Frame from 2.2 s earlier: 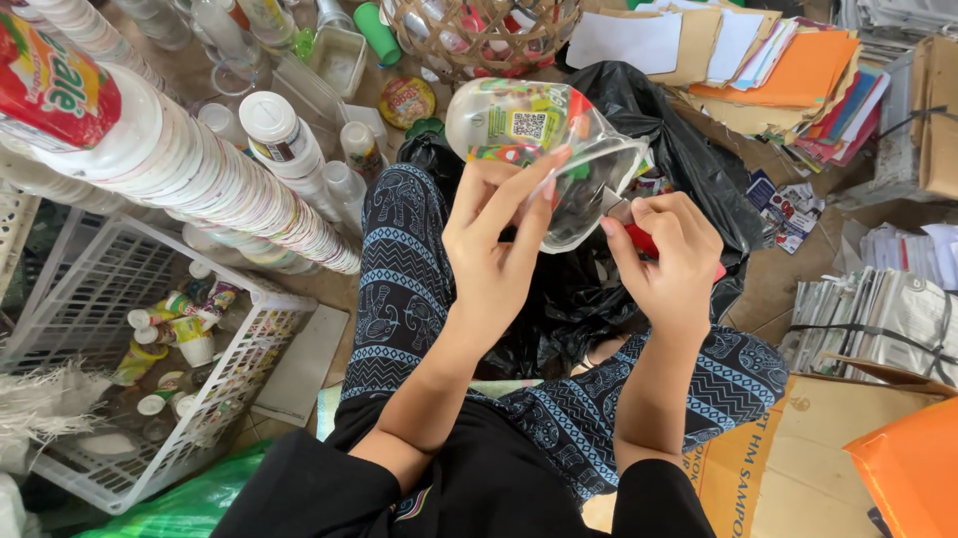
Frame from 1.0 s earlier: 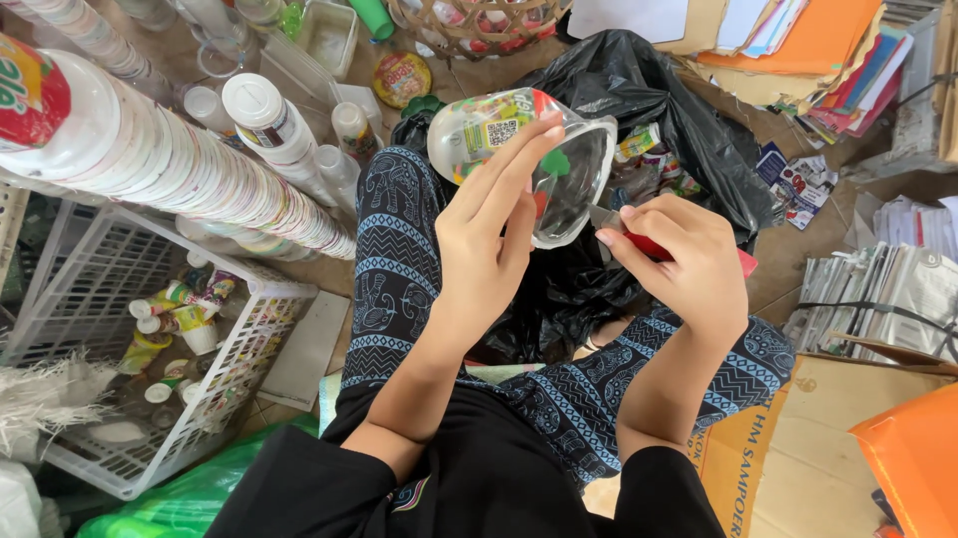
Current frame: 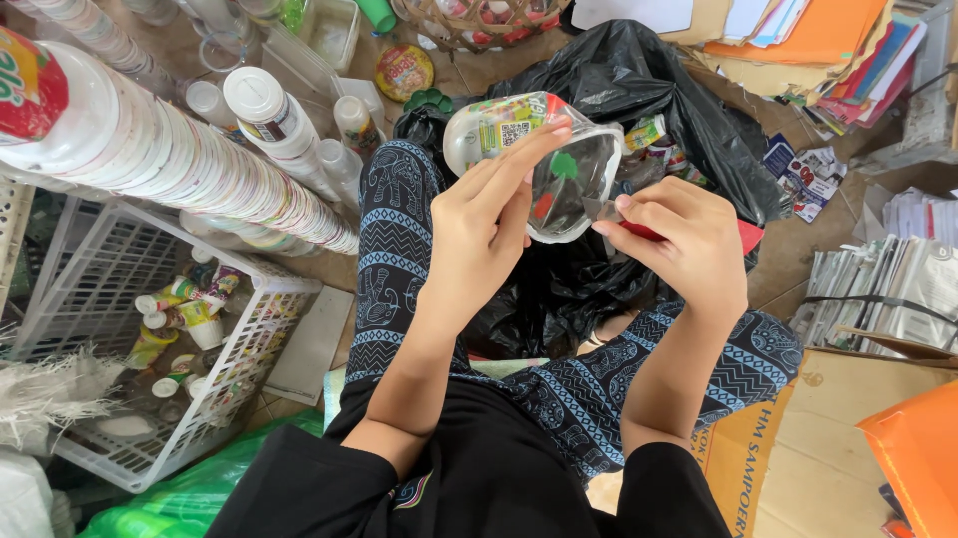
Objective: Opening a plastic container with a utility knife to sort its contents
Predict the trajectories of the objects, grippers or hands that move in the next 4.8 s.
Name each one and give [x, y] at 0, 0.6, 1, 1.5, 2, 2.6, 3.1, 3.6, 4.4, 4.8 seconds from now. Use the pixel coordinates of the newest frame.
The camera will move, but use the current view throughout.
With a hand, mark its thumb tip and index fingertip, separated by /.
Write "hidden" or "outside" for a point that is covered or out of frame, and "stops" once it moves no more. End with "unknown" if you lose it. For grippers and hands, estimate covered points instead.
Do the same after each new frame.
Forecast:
clear plastic cup with printed label: [536, 157] [544, 165] [551, 165] [536, 157] [529, 157] [562, 162] [570, 179] [558, 186] [517, 174] [531, 173]
red utility knife: [653, 227] [662, 224] [670, 221] [664, 215] [662, 216] [662, 196] [658, 188] [635, 182] [595, 161] [616, 161]
left hand: [514, 168]/[567, 135] [541, 178]/[597, 146] [531, 180]/[584, 144] [535, 171]/[565, 129] [528, 170]/[548, 125] [545, 184]/[535, 144] [575, 205]/[557, 180] [568, 211]/[552, 215] [528, 196]/[511, 204] [536, 196]/[528, 209]
right hand: [606, 211]/[621, 209] [617, 210]/[638, 214] [625, 202]/[643, 207] [618, 196]/[637, 197] [619, 199]/[639, 202] [622, 163]/[649, 170] [626, 157]/[666, 129] [603, 151]/[659, 111] [561, 140]/[593, 121] [569, 140]/[601, 149]

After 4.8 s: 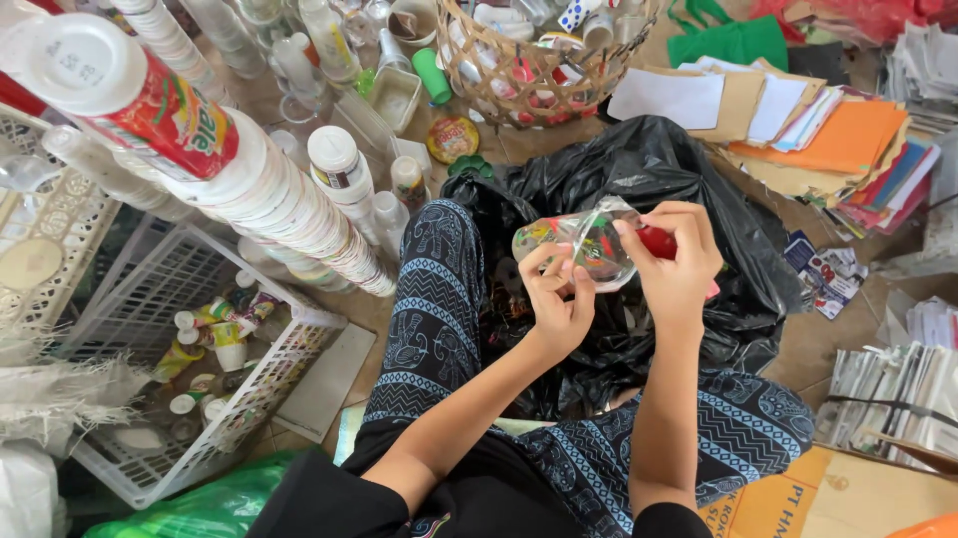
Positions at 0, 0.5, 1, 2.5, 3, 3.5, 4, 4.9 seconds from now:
clear plastic cup with printed label: [578, 244] [601, 244] [608, 252] [549, 240] [556, 254] [547, 240] [541, 231] [520, 228]
red utility knife: [657, 241] [681, 253] [710, 266] [647, 275] [646, 273] [642, 263] [638, 257] [621, 275]
left hand: [580, 264]/[573, 275] [600, 263]/[591, 265] [606, 276]/[595, 279] [527, 233]/[537, 209] [545, 242]/[558, 215] [544, 254]/[558, 221] [552, 244]/[555, 211] [529, 233]/[543, 223]
right hand: [614, 218]/[644, 228] [650, 220]/[670, 244] [657, 232]/[674, 247] [604, 267]/[631, 277] [607, 260]/[612, 228] [611, 246]/[612, 233] [608, 244]/[610, 227] [590, 254]/[599, 221]

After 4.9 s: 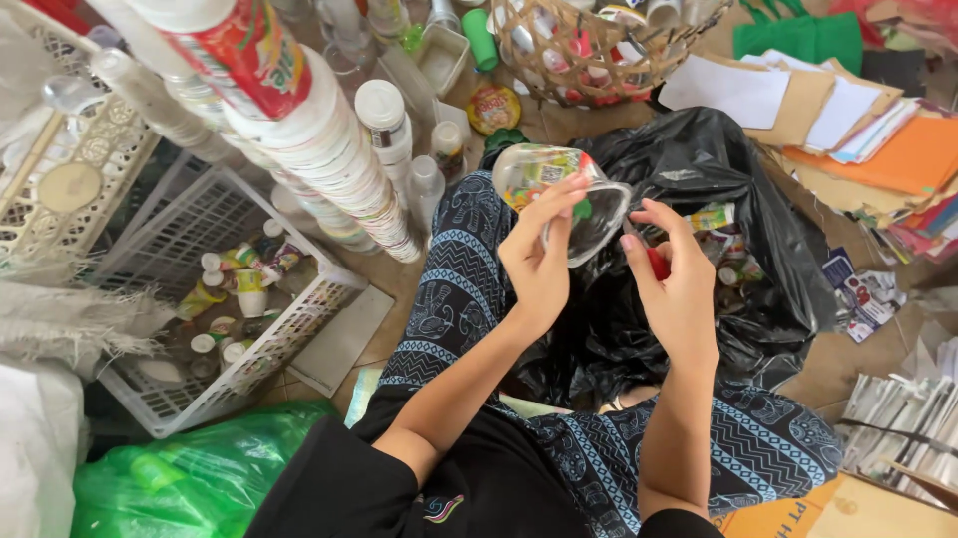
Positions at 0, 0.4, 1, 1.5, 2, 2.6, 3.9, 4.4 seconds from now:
clear plastic cup with printed label: [561, 197] [567, 208] [568, 200] [582, 221] [578, 210] [607, 224] [602, 227] [597, 234]
red utility knife: [657, 260] [650, 268] [668, 250] [694, 269] [693, 306] [714, 288] [691, 278] [693, 281]
left hand: [570, 204]/[587, 195] [559, 208]/[567, 185] [570, 184]/[589, 159] [538, 207]/[531, 158] [555, 189]/[570, 199] [586, 216]/[629, 225] [576, 201]/[595, 173] [582, 205]/[602, 176]
right hand: [629, 234]/[642, 201] [616, 242]/[638, 204] [642, 230]/[645, 205] [775, 228]/[718, 185] [666, 264]/[680, 200] [694, 252]/[712, 195] [637, 256]/[653, 230] [647, 259]/[631, 244]

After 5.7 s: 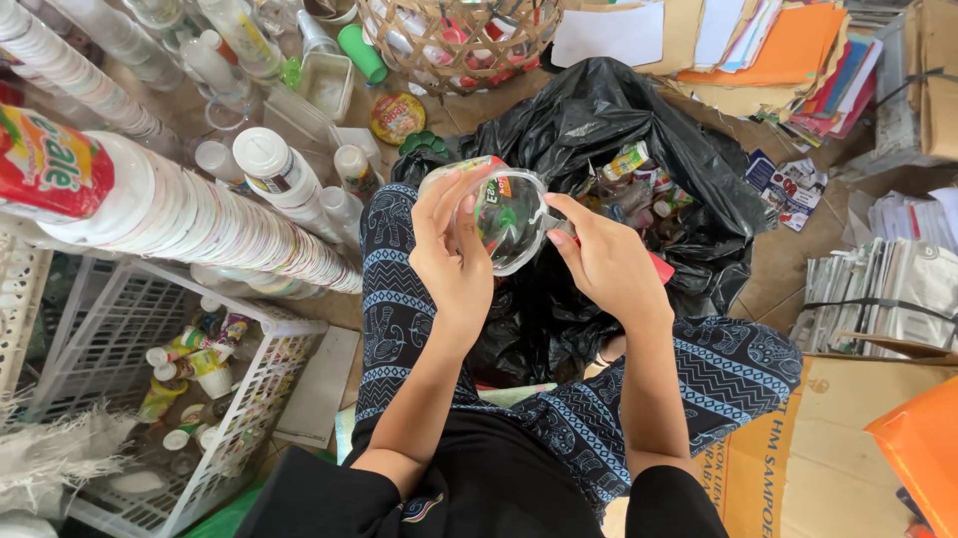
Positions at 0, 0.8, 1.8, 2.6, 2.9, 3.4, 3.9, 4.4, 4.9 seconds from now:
clear plastic cup with printed label: [494, 214] [469, 205] [463, 201] [453, 220] [423, 227] [471, 221] [479, 225] [481, 226] [475, 219]
red utility knife: [614, 251] [562, 251] [556, 226] [584, 234] [589, 253] [595, 273] [587, 274] [601, 264] [563, 240]
left hand: [464, 200]/[456, 175] [457, 202]/[457, 174] [442, 196]/[454, 164] [412, 201]/[456, 164] [397, 224]/[413, 163] [443, 193]/[452, 156] [447, 197]/[456, 161] [451, 194]/[463, 160] [437, 189]/[440, 158]
right hand: [553, 240]/[554, 200] [538, 234]/[538, 180] [533, 210]/[539, 212] [529, 231]/[521, 219] [670, 160]/[676, 169] [500, 241]/[504, 248] [496, 259]/[507, 254] [505, 253]/[522, 249] [546, 245]/[530, 208]

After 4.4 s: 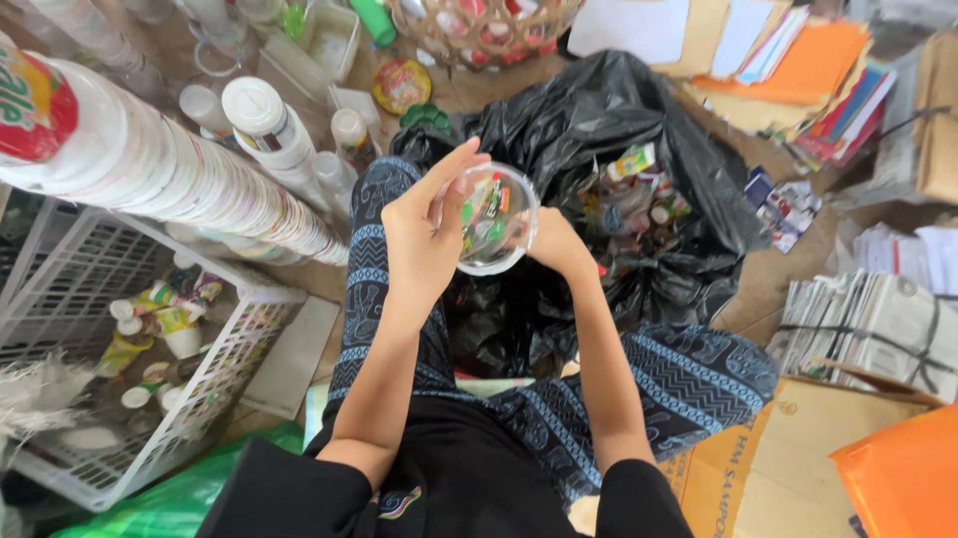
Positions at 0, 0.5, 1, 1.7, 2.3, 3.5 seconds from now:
clear plastic cup with printed label: [485, 217] [479, 208] [474, 204] [488, 213] [488, 204] [470, 195]
red utility knife: [596, 267] [567, 241] [567, 242] [578, 239] [573, 237] hidden
left hand: [457, 178]/[474, 144] [443, 171]/[450, 138] [440, 170]/[446, 141] [450, 176]/[466, 158] [461, 175]/[476, 148] [451, 193]/[457, 194]
right hand: [501, 244]/[517, 242] [549, 244]/[536, 203] [540, 240]/[531, 221] [549, 236]/[553, 213] [555, 229]/[546, 226] [515, 208]/[507, 192]

